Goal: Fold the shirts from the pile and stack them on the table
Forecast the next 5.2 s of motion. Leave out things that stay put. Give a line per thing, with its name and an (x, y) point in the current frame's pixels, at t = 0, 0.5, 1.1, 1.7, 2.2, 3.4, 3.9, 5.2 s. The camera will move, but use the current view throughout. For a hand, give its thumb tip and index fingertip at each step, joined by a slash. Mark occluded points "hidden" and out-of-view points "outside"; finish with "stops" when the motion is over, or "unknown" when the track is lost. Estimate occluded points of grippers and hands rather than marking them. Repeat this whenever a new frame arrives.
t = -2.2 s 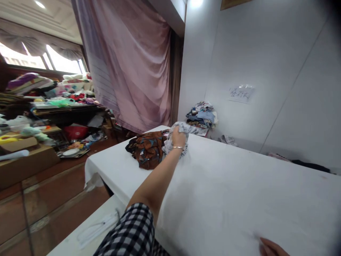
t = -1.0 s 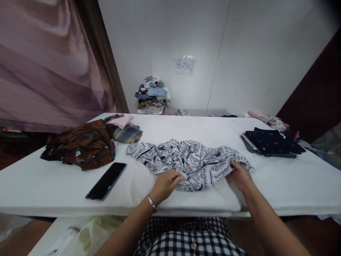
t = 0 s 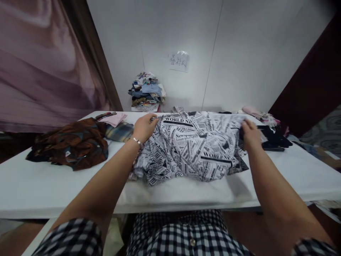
black and white newspaper-print shirt: (191, 146) (180, 158) (182, 158) (181, 146) (184, 144) (189, 156) (180, 160) (185, 158)
left hand: (157, 122)/(157, 120) (165, 184)/(167, 175) (153, 153)/(153, 157) (143, 125)/(145, 125) (148, 117)/(146, 122) (178, 152)/(174, 154) (166, 151)/(167, 149) (164, 176)/(164, 172)
right hand: (242, 125)/(242, 125) (210, 181)/(208, 169) (234, 155)/(229, 153) (226, 124)/(226, 126) (225, 122)/(224, 122) (180, 147)/(178, 143) (190, 156)/(184, 151) (187, 168)/(184, 159)

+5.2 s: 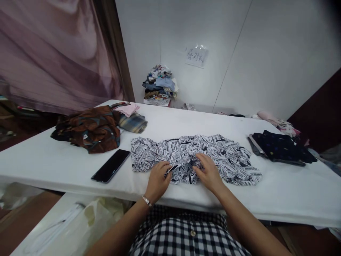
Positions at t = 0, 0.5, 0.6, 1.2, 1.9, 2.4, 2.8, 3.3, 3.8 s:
black and white newspaper-print shirt: (194, 156) (196, 156) (195, 157) (197, 154) (172, 145) (141, 94) (192, 139) (193, 139) (188, 143)
left hand: (172, 171)/(172, 167) (168, 168)/(171, 160) (168, 171)/(174, 162) (163, 144)/(168, 140) (124, 106)/(135, 108) unknown
right hand: (196, 167)/(194, 157) (217, 158)/(218, 161) (218, 159)/(217, 158) (209, 168)/(206, 157) (190, 158)/(181, 152) (168, 90)/(150, 92) (209, 135)/(200, 134) (212, 161)/(209, 164) (195, 185)/(194, 166)

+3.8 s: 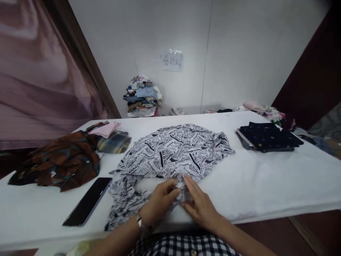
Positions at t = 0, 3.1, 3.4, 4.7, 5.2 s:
black and white newspaper-print shirt: (172, 156) (174, 169) (173, 162) (173, 165) (170, 155)
left hand: (180, 190)/(178, 195) (104, 216)/(108, 208) (109, 196)/(113, 188) unknown
right hand: (185, 203)/(182, 181) (261, 207)/(254, 189) (281, 183)/(267, 175) (282, 224)/(273, 213) (234, 128)/(234, 126)

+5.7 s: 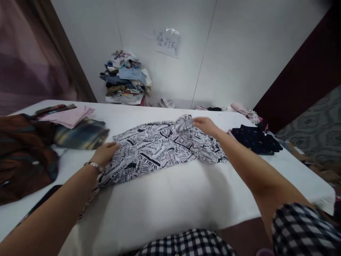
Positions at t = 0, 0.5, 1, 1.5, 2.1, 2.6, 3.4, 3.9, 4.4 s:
black and white newspaper-print shirt: (159, 148) (156, 146) (159, 147) (159, 149) (156, 150) (157, 149) (171, 148) (171, 143) (161, 149)
left hand: (120, 144)/(117, 144) (113, 161)/(115, 155) (107, 163)/(108, 158) unknown
right hand: (192, 123)/(191, 121) (208, 145)/(209, 150) (201, 161)/(201, 154) (212, 148)/(216, 153) (196, 140)/(199, 143) (194, 139)/(193, 136) (190, 156)/(188, 146) stops

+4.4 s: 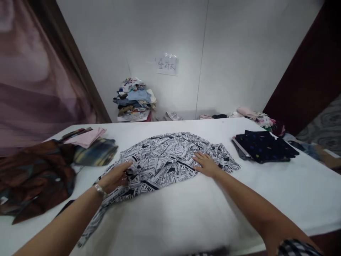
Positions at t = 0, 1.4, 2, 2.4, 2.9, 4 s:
black and white newspaper-print shirt: (163, 162) (159, 161) (162, 161) (159, 178) (161, 181) hidden
right hand: (193, 167)/(191, 157) (199, 163)/(197, 158) (224, 167)/(215, 159) (244, 182)/(228, 173) (197, 157)/(191, 154) unknown

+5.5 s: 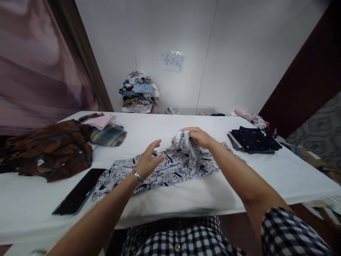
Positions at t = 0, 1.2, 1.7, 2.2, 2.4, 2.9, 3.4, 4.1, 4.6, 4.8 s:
black and white newspaper-print shirt: (173, 166) (169, 166) (169, 168) (169, 166) (170, 167) (167, 167) (167, 167) (167, 167) (199, 162) (204, 160)
left hand: (165, 154)/(161, 142) (141, 167)/(133, 171) (138, 160)/(137, 159) (133, 158)/(131, 163) (136, 165)/(134, 163) (144, 176)/(144, 165) (141, 174)/(141, 165) (125, 180)/(114, 181) (127, 176)/(123, 175) (145, 162)/(141, 157)
right hand: (182, 138)/(174, 138) (202, 150)/(198, 149) (203, 143)/(208, 146) unknown

